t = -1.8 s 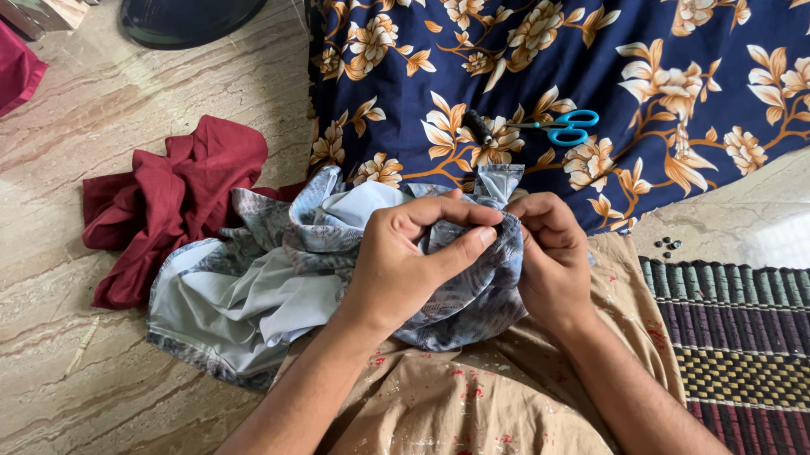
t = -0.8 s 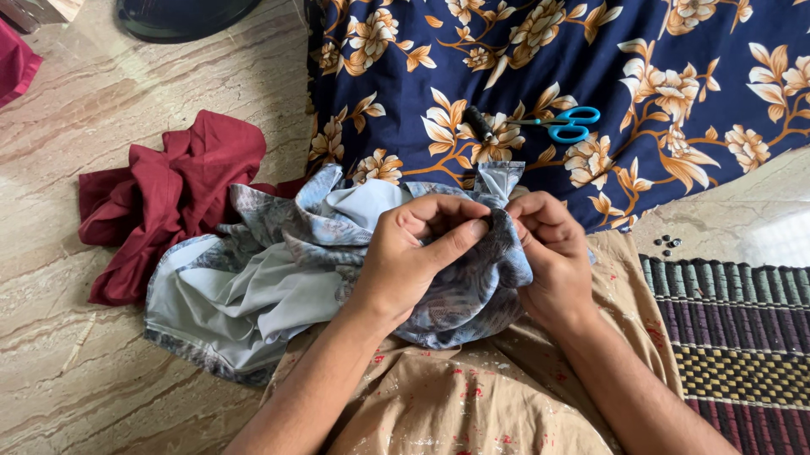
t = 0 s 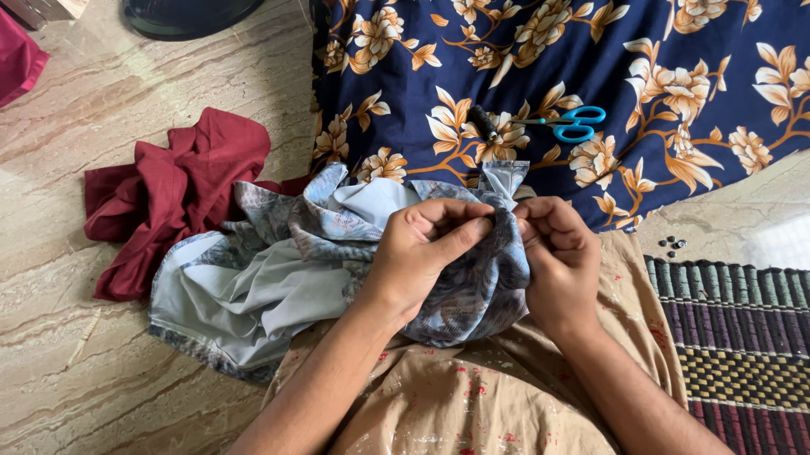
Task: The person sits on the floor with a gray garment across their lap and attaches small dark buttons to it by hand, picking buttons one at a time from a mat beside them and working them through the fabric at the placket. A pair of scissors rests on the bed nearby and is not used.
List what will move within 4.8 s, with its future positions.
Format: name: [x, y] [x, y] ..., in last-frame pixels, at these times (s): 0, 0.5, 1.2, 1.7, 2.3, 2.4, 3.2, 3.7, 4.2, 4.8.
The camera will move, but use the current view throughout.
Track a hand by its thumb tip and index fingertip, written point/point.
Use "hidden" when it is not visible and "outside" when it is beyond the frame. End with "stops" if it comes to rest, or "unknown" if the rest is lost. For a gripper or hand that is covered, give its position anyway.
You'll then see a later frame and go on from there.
left hand: [479, 229]/[489, 215] [462, 226]/[467, 215] [464, 235]/[468, 222] [461, 232]/[467, 218] [461, 223]/[467, 214] [462, 223]/[468, 213] [465, 228]/[469, 217] [470, 220]/[474, 216] [461, 215]/[463, 209] [475, 217]/[475, 210]
right hand: [520, 224]/[518, 219] [504, 211]/[489, 207] [494, 228]/[497, 218] [494, 222]/[491, 215] [492, 217]/[488, 211] [492, 216]/[487, 211] [492, 218]/[491, 198] [496, 211]/[477, 201] [478, 224]/[483, 190] [498, 223]/[487, 218]

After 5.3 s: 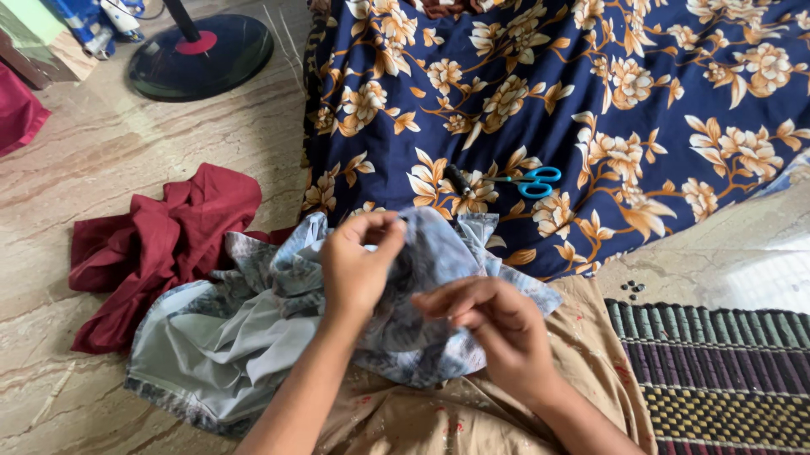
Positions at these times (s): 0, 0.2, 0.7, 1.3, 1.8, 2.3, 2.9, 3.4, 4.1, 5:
gray-blue patterned garment: [316, 312] [344, 306] [325, 311] [324, 313] [324, 315] [325, 316] [329, 315] [333, 315] [336, 316] [351, 310]
small dark button: hidden [364, 194] [401, 210] [432, 227] [434, 231] hidden hidden hidden hidden hidden
left hand: [398, 225]/[395, 220] [366, 198]/[362, 196] [403, 214]/[400, 212] [429, 233]/[426, 224] [430, 236]/[427, 228] [429, 242]/[425, 230] [430, 246]/[430, 238] [426, 242]/[422, 234] [434, 247]/[432, 237] [408, 273]/[416, 259]
right hand: [463, 313]/[460, 314] [524, 262]/[518, 263] [532, 208]/[528, 197] [447, 241]/[447, 235] [447, 245]/[444, 239] [444, 246]/[440, 244] [444, 243]/[441, 244] [450, 253]/[445, 247] [451, 251]/[449, 252] [424, 262]/[431, 250]

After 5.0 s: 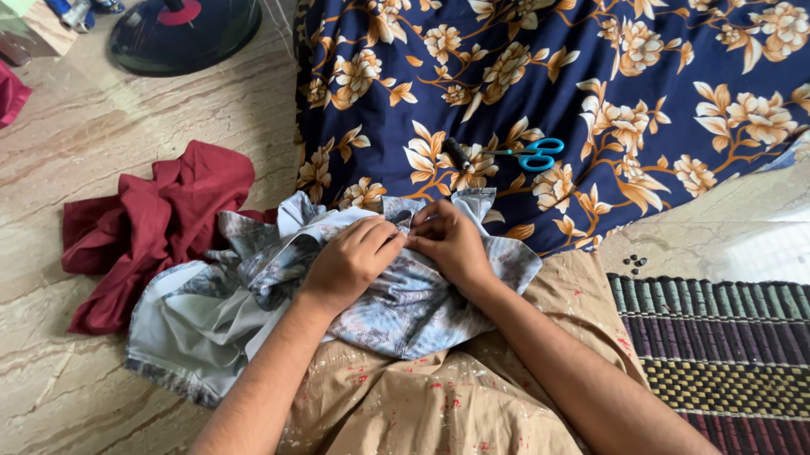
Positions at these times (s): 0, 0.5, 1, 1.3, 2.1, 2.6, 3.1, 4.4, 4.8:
gray-blue patterned garment: [332, 288] [336, 289] [339, 289] [338, 289] [318, 294] stops
left hand: [389, 249]/[396, 236] [383, 254]/[395, 239] [392, 253]/[398, 246] [391, 255]/[398, 243] [419, 240]/[421, 229] [415, 239]/[416, 230] [407, 235]/[411, 224] [437, 258]/[448, 240] [438, 261]/[449, 236]
right hand: [407, 238]/[414, 226] [408, 242]/[403, 224] [411, 251]/[408, 240] [410, 244]/[406, 238] [435, 206]/[432, 211] [427, 216]/[433, 218] [510, 161]/[512, 167] [486, 166]/[490, 168] [483, 167]/[487, 172]

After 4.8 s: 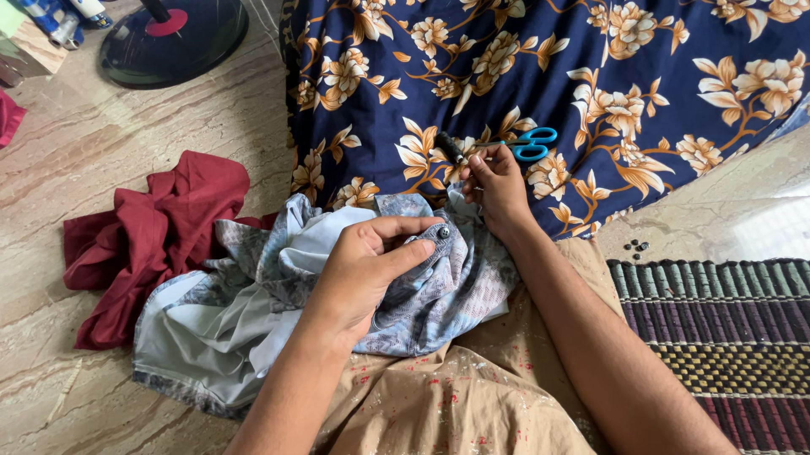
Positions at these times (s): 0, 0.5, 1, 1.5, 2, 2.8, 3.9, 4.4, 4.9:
small dark button: [443, 233] [446, 237] [439, 231] [432, 224] [424, 218] [429, 220] [438, 222] [429, 229] [426, 229]
left hand: [429, 249]/[439, 224] [431, 254]/[439, 229] [435, 248]/[437, 231] [425, 234]/[426, 220] [420, 228]/[424, 213] [424, 229]/[425, 217] [426, 231]/[429, 216] [416, 239]/[419, 225] [413, 239]/[416, 225]
right hand: [475, 155]/[478, 159] [470, 158]/[473, 161] [475, 154]/[479, 158] [454, 186]/[455, 184] [439, 220]/[433, 215] [441, 221]/[437, 217] [443, 219]/[443, 217] [445, 220]/[440, 219] [451, 221]/[439, 216]

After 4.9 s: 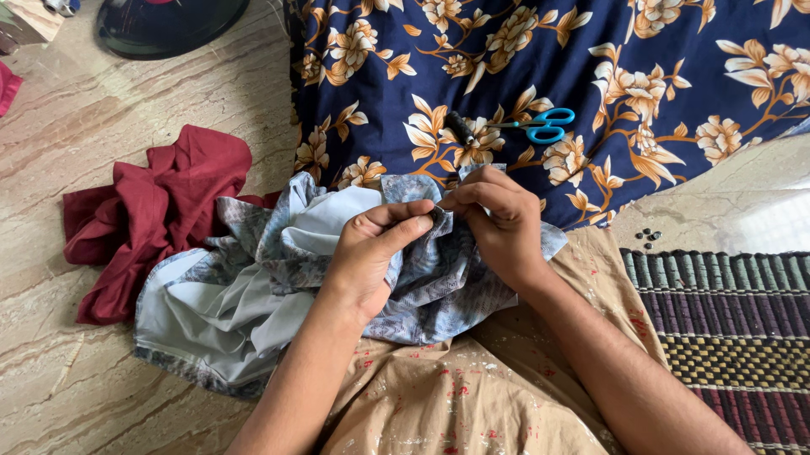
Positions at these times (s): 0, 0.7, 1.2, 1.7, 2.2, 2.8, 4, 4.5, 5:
gray-blue patterned garment: [321, 270] [320, 268] [315, 265] [315, 264] [314, 263] [314, 263] [313, 262] [310, 260] [307, 256]
small dark button: [437, 215] [436, 216] [430, 220] [432, 226] [432, 222] [431, 215] [419, 207] [417, 221] [435, 250]
sewing needle with thread: hidden hidden [442, 214] [440, 216] [444, 212] [441, 207] [427, 204] [430, 203] [539, 155]
left hand: [423, 226]/[426, 210] [423, 225]/[426, 209] [418, 229]/[423, 208] [418, 235]/[428, 213] [420, 232]/[428, 214] [418, 224]/[426, 208] [408, 221]/[414, 204] [409, 230]/[414, 212] [415, 258]/[423, 245]
right hand: [463, 207]/[452, 202] [448, 206]/[448, 206] [446, 208]/[450, 204] [450, 210]/[451, 206] [453, 206]/[452, 205] [462, 201]/[450, 196] [438, 209]/[441, 204] [442, 201]/[446, 200] [556, 129]/[554, 134]

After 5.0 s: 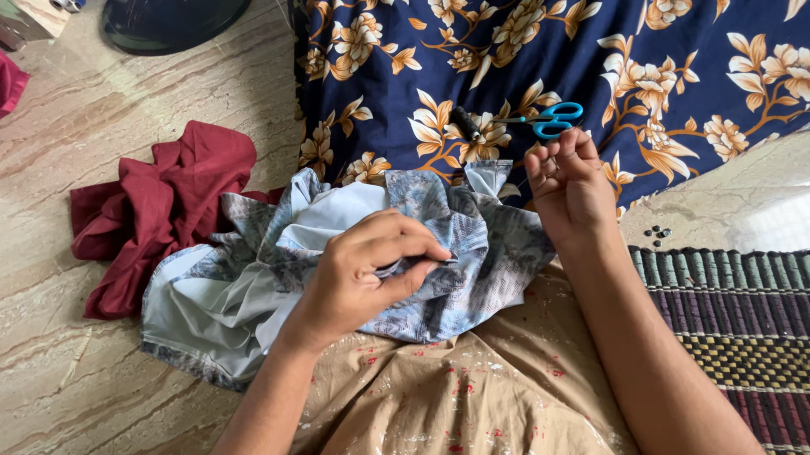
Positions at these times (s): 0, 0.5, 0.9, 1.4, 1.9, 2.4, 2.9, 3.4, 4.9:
small dark button: [449, 262] [466, 268] [431, 238] [438, 249] [445, 262] [449, 253] [447, 244] [438, 235] [439, 218]
sewing needle with thread: [553, 159] [525, 184] [496, 209] [448, 251] [448, 255] [453, 244] [453, 237] [449, 232] [445, 216]
left hand: [429, 269]/[437, 257] [454, 284]/[457, 265] [422, 267]/[424, 254] [426, 274]/[424, 267] [431, 272]/[422, 260] [435, 268]/[428, 256] [435, 258]/[432, 242] [429, 248]/[426, 231] [427, 232]/[428, 217]
right hand: [572, 132]/[570, 138] [571, 119]/[577, 121] [541, 151]/[547, 155] [477, 239]/[464, 234] [477, 241]/[463, 240] [483, 232]/[468, 232] [484, 226]/[465, 223] [462, 232]/[459, 225] [470, 217]/[457, 208]

